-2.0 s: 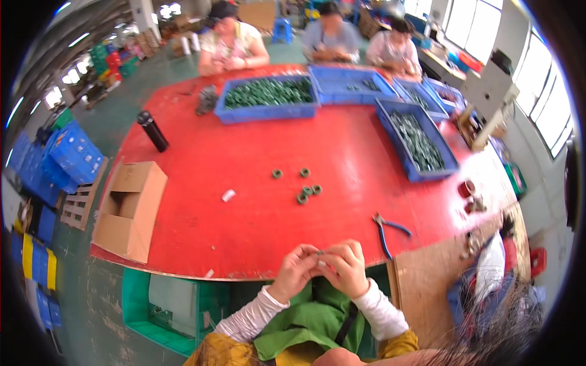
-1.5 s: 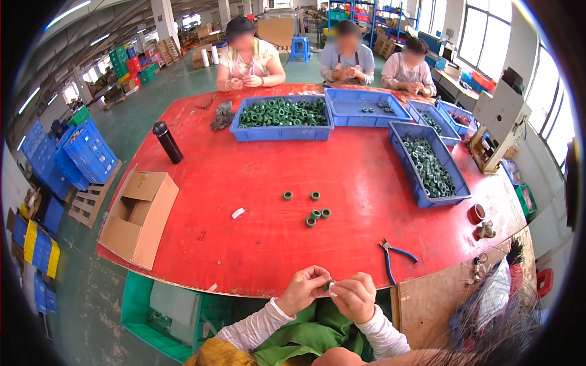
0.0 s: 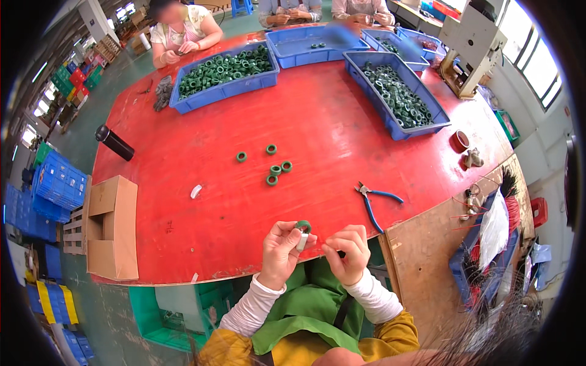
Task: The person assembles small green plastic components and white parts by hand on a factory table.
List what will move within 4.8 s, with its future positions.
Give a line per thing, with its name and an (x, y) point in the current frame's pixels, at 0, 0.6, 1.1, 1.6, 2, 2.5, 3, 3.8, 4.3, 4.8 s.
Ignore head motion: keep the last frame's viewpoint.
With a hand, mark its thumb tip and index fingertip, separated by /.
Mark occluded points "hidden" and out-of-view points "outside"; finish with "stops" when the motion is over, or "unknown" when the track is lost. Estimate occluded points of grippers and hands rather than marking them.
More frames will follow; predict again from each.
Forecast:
green ring: (303, 226) (303, 224) (307, 226) (304, 227) (304, 226) (303, 229) (302, 228) (310, 232) (315, 245) (315, 253)
white tape strip: (302, 241) (307, 230) (309, 242) (319, 232) (317, 229) (313, 232) (316, 248) (315, 262) (333, 228) (317, 233)
left hand: (297, 231)/(297, 225) (303, 231)/(299, 225) (304, 230)/(300, 223) (299, 228)/(299, 222) (300, 229)/(300, 222) (301, 232)/(300, 224) (298, 228)/(298, 224) (305, 233)/(306, 227) (314, 246)/(314, 239) (313, 256)/(316, 246)
right hand: (325, 244)/(333, 241) (306, 246)/(316, 233) (310, 246)/(319, 232) (329, 240)/(338, 233) (317, 239)/(319, 212) (320, 232)/(311, 227) (310, 246)/(325, 239) (318, 260)/(315, 252) (331, 228)/(333, 218) (315, 236)/(317, 230)

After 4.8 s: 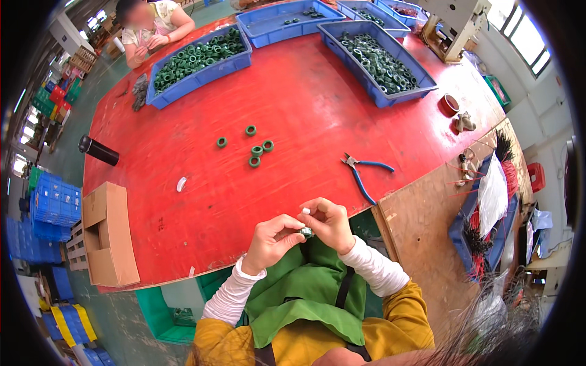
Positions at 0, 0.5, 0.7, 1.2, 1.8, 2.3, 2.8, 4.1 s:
green ring: (306, 232) (304, 234) (301, 227) (307, 241) (306, 236) (302, 236) (300, 223) (303, 216)
white tape strip: (306, 211) (322, 199) (325, 224) (311, 211) (304, 231) (301, 232) (298, 228) (309, 246)
left hand: (304, 236)/(306, 225) (304, 235)/(306, 225) (302, 231)/(299, 224) (304, 243)/(305, 234) (302, 237)/(308, 228) (297, 234)/(304, 226) (292, 223)/(299, 215) (293, 215)/(296, 210)
right hand: (304, 214)/(306, 208) (317, 207)/(317, 200) (318, 225)/(321, 217) (309, 215)/(310, 211) (310, 218)/(303, 221) (309, 230)/(308, 223) (310, 226)/(317, 214) (305, 248)/(311, 238)

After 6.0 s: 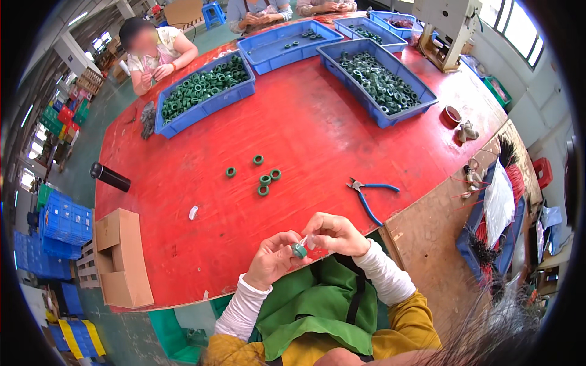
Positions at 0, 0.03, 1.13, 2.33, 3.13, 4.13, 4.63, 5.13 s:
green ring: (299, 251) (299, 251) hidden (313, 243) (316, 248) (313, 234) (316, 244) (316, 251)
white tape strip: (304, 241) (304, 240) (306, 244) hidden (316, 243) (319, 253) (332, 228) (317, 241)
left hand: (289, 245)/(299, 241) (289, 245)/(299, 241) (297, 236)/(301, 231) (307, 243)/(310, 236) (309, 246)/(310, 242) (305, 234)/(306, 231) (307, 242)/(312, 236) (308, 248)/(312, 243)
right hand: (316, 239)/(308, 233) (316, 239)/(308, 235) (307, 246)/(308, 237) (322, 227)/(323, 221) (322, 244)/(314, 235) (319, 250)/(322, 247) (331, 229)/(335, 224) (322, 245)/(322, 237)

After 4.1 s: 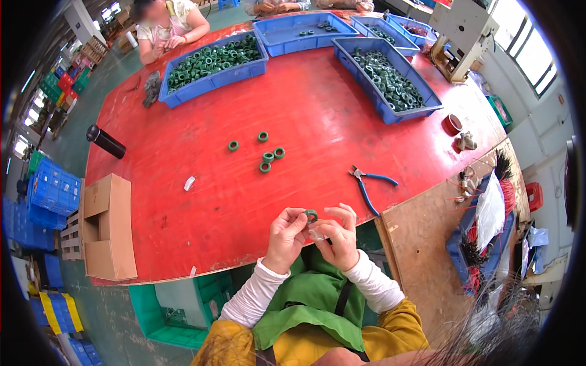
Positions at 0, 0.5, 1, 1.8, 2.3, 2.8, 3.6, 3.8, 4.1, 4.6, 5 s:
green ring: (310, 216) (314, 226) (314, 233) (307, 224) (307, 221) (311, 231) (311, 223) (303, 218) (308, 219) (308, 229) (307, 230)
white tape strip: (317, 235) (332, 211) (315, 224) (309, 238) (324, 231) (317, 213) (310, 234) (311, 234) (320, 230) (323, 206) (316, 216)
left hand: (302, 215)/(304, 212) (305, 223)/(310, 218) (306, 229)/(310, 224) (301, 224)/(305, 220) (299, 219)/(303, 215) (304, 227)/(309, 223) (302, 221)/(306, 219) (297, 217)/(300, 215) (299, 217)/(302, 213) (301, 227)/(305, 222) (299, 227)/(305, 222)
right hand: (316, 232)/(321, 229) (331, 212)/(336, 207) (319, 228)/(319, 219) (314, 238)/(315, 231) (316, 235)/(325, 225) (316, 220)/(320, 209) (317, 233)/(314, 221) (315, 235)/(316, 229) (319, 232)/(322, 228) (320, 212)/(327, 205) (315, 222)/(314, 216)

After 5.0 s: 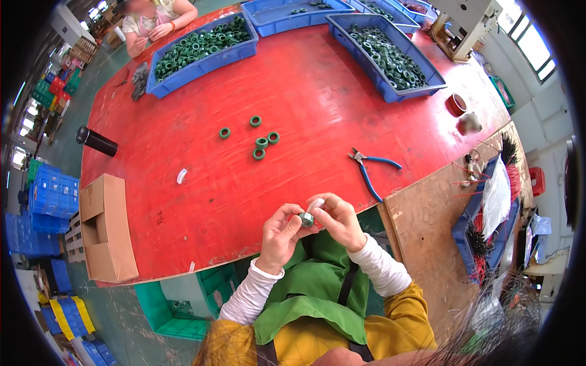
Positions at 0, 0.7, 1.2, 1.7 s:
white tape strip: (316, 204) (310, 218) (306, 231) (306, 226)
right hand: (315, 210)/(313, 204) (311, 225)/(317, 216) (313, 230)/(318, 224) (310, 226)/(310, 220)

